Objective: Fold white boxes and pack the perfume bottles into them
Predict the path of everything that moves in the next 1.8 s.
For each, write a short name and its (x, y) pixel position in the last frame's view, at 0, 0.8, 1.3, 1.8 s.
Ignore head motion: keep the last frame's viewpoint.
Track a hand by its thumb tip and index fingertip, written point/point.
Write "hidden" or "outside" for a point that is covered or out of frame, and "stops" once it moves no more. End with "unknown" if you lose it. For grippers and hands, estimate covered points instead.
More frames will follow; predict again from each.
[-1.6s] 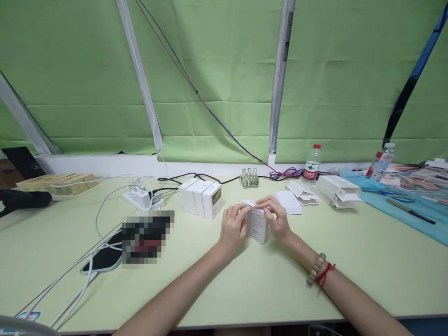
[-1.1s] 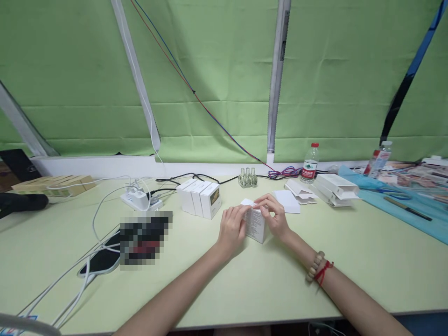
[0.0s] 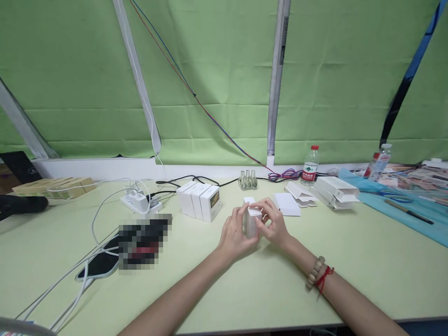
white perfume box with gold label: (253, 218) (241, 206) (238, 205) (228, 203)
left hand: (256, 229)/(249, 204) (241, 217)/(247, 202) (237, 219)/(240, 200) (224, 216)/(226, 197)
right hand: (257, 219)/(251, 208) (246, 221)/(243, 209) (245, 227)/(242, 226) (246, 226)/(241, 225)

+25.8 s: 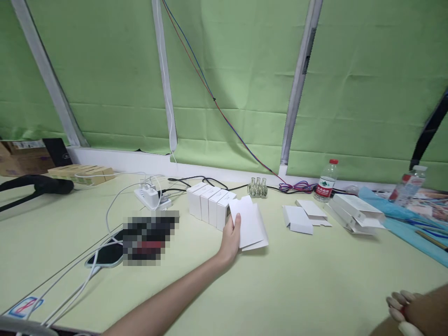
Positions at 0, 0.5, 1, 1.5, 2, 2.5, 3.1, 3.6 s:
plain white folding cardboard piece: (249, 224) (239, 224) (239, 239) (242, 232) (255, 233) stops
left hand: (240, 213)/(242, 209) (232, 209)/(248, 224) (253, 221)/(258, 226) (253, 220)/(261, 225) (252, 215)/(261, 220) (251, 220)/(258, 214) (251, 220)/(249, 210) (251, 219)/(249, 211)

